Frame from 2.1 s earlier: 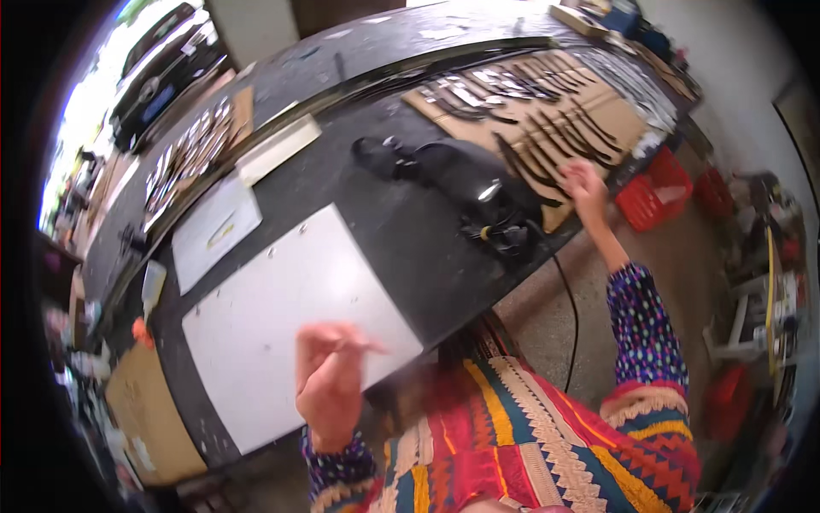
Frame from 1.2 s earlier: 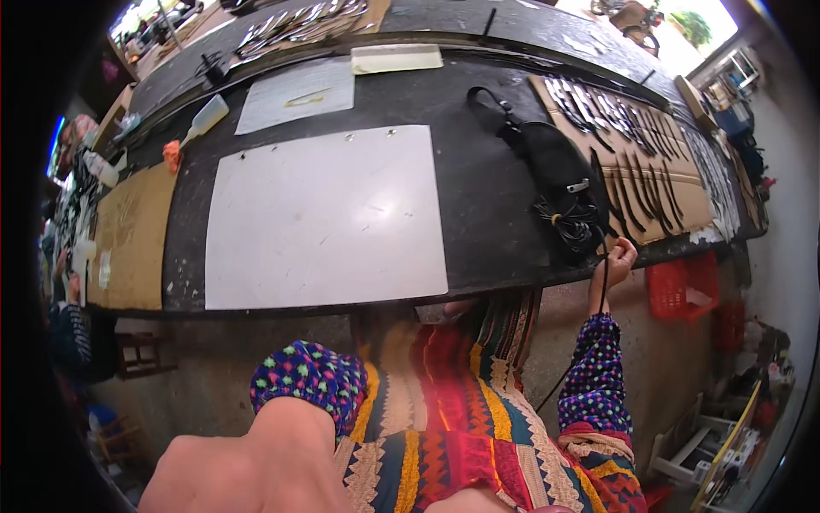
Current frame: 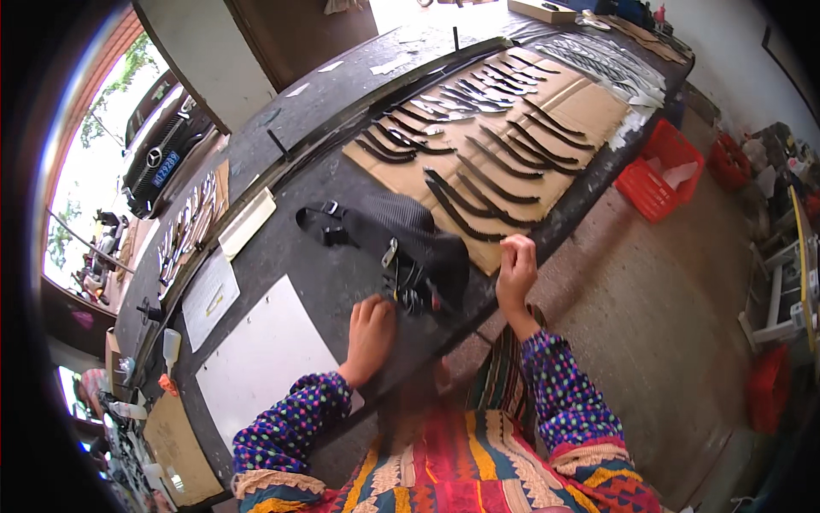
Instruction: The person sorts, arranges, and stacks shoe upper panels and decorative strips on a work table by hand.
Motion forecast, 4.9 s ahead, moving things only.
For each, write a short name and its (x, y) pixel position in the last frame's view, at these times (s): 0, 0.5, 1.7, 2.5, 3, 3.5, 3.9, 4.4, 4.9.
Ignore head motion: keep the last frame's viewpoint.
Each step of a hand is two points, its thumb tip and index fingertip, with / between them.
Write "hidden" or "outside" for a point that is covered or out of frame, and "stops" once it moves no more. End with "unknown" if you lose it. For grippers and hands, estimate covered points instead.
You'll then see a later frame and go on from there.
single white shoe panel with black back: hidden hidden (635, 90) (632, 103) (642, 103) (551, 25) (500, 18) (481, 38) (489, 34)
left hand: (391, 317)/(391, 305) (383, 352)/(380, 334) (337, 229)/(347, 225) (608, 97)/(605, 94) (600, 146)/(603, 139) (589, 137)/(588, 128) stops
right hand: (508, 244)/(507, 245) (494, 276)/(494, 271) (628, 137)/(622, 132) (639, 107)/(642, 102) (648, 104)/(648, 101) (563, 36)/(548, 29) (518, 37)/(519, 38) (500, 50)/(499, 51) (512, 45)/(510, 46)

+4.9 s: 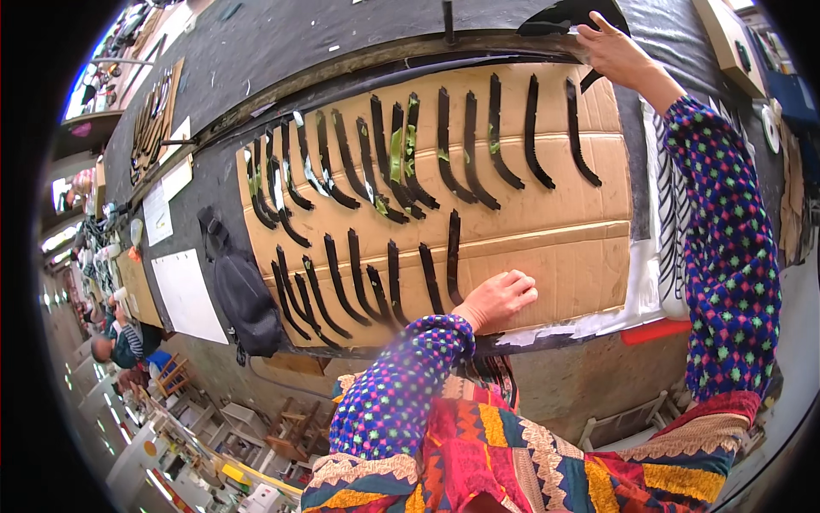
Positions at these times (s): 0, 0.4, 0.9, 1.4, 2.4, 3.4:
single white shoe panel with black back: (579, 18) (678, 256) (672, 314) (640, 287) hidden hidden
stack of white shoe panels with black trim: (673, 218) (673, 218) (673, 218) (673, 218) (695, 214) (665, 313)
left hand: (521, 303)/(532, 295) (527, 261)/(542, 256) (565, 246)/(583, 245) (653, 230)/(641, 196) (682, 200)/(685, 200) (657, 306)/(645, 163)
right hand: (604, 61)/(603, 59) (672, 260)/(674, 255) (684, 286)/(679, 282) (685, 276)/(698, 286) (651, 249)/(691, 253) (657, 316)/(695, 287)

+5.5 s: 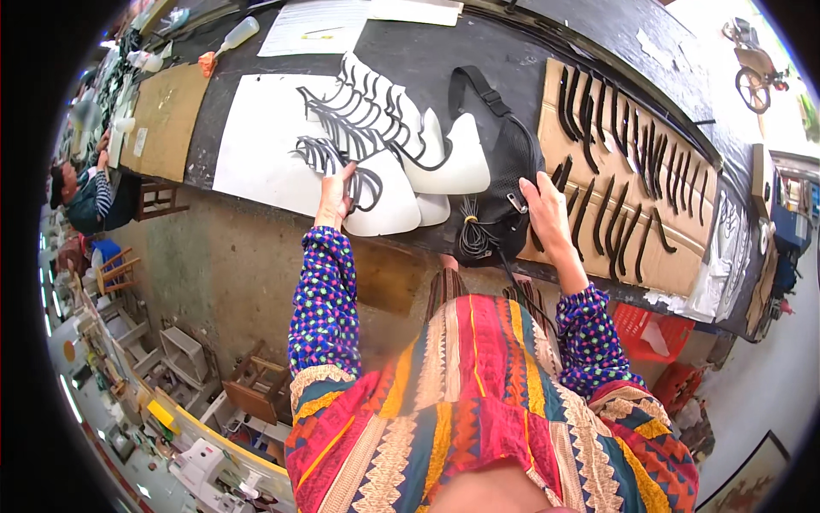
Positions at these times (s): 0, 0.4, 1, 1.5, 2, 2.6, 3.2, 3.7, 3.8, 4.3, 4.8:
black waist bag with coiled cable: (502, 192) (577, 231) (619, 314) (637, 343) (641, 363) (660, 350) (666, 339) (656, 335) (655, 333) (659, 334) (640, 336)
stack of white shoe panels with black trim: (374, 147) (392, 142) (384, 149) (422, 120) (446, 128) (435, 119) stops
bunch of curved black strips: (566, 192) (566, 192) (566, 192) (566, 192) (566, 192) (560, 206) (553, 211) (562, 204) (565, 200) (562, 200) (308, 121)
left hand: (353, 164)/(352, 159) (348, 155)/(354, 149) (373, 162)/(366, 140) (410, 142)/(397, 129) (468, 184)/(481, 150) (555, 220)/(523, 197) (556, 226)/(540, 227) (567, 229)/(554, 224) (568, 228)/(556, 222) (572, 226)/(553, 215) (332, 119)/(307, 115)
right hand: (525, 178)/(534, 185) (597, 239)/(600, 244) (637, 323)/(635, 317) (655, 358)/(656, 344) (655, 376)/(658, 363) (670, 363)/(670, 355) (677, 346)/(676, 338) (669, 341)/(668, 337) (668, 338)/(667, 336) (670, 340)/(669, 333) (651, 344)/(649, 336)

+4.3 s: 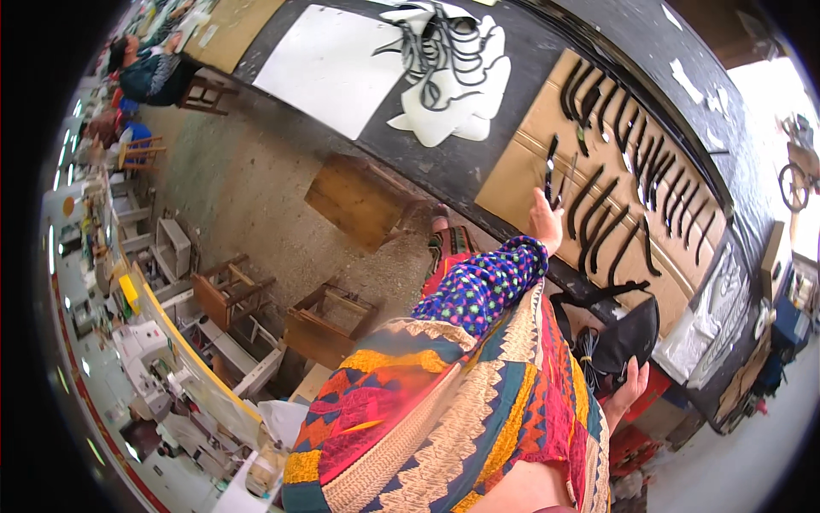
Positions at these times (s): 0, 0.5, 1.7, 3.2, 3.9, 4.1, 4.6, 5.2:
black waist bag with coiled cable: (621, 346) (601, 347) (603, 384) (612, 375) (599, 274) (599, 226) (603, 218) (650, 272)
bunch of curved black strips: (552, 177) (349, 37) (324, 49) stops
bunch of curved black strips: (594, 221) (594, 221) (601, 220) (596, 240) (295, 42) stops
left hand: (557, 208)/(541, 190) (367, 40)/(350, 34) (586, 232)/(569, 215) (603, 246)/(586, 225) (310, 46)/(303, 39) (278, 73)/(260, 74) (433, 168)/(433, 148) (645, 247)/(650, 238)
right hand: (632, 358)/(634, 350) (610, 361)/(611, 353) (606, 395)/(603, 395) (619, 382)/(618, 378) (613, 305)/(612, 314) (616, 249)/(619, 264) (579, 203)/(581, 203) (604, 243)/(607, 231)

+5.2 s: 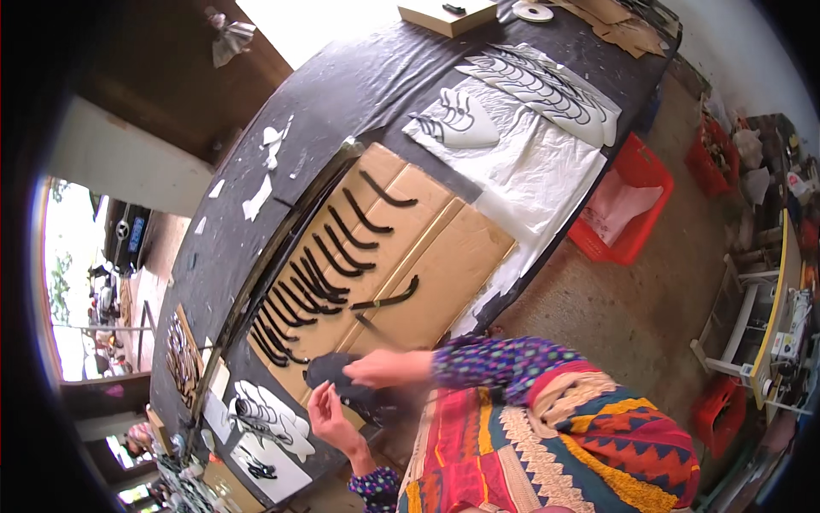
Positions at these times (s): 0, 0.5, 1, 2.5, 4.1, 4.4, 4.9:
black waist bag with coiled cable: (352, 387) (342, 338) hidden hidden hidden hidden hidden
left hand: (330, 393)/(324, 385) (509, 196)/(508, 182) (518, 190)/(516, 167) (519, 193)/(532, 176) stops
right hand: (359, 387)/(355, 374) (581, 214)/(582, 217) (563, 187)/(566, 185) (571, 106)/(567, 95) (523, 80)/(526, 70) (512, 76)/(516, 66) (499, 71)/(501, 60)

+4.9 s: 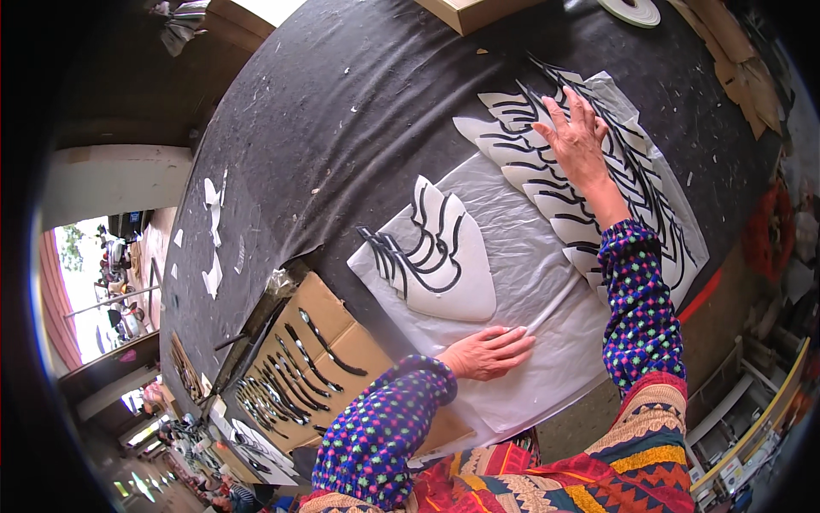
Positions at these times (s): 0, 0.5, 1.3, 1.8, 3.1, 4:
right hand: (534, 126)/(545, 99) (505, 110)/(521, 82) (670, 262)/(687, 254) (656, 237)/(673, 225) (618, 180)/(636, 157) (590, 139)/(609, 115)

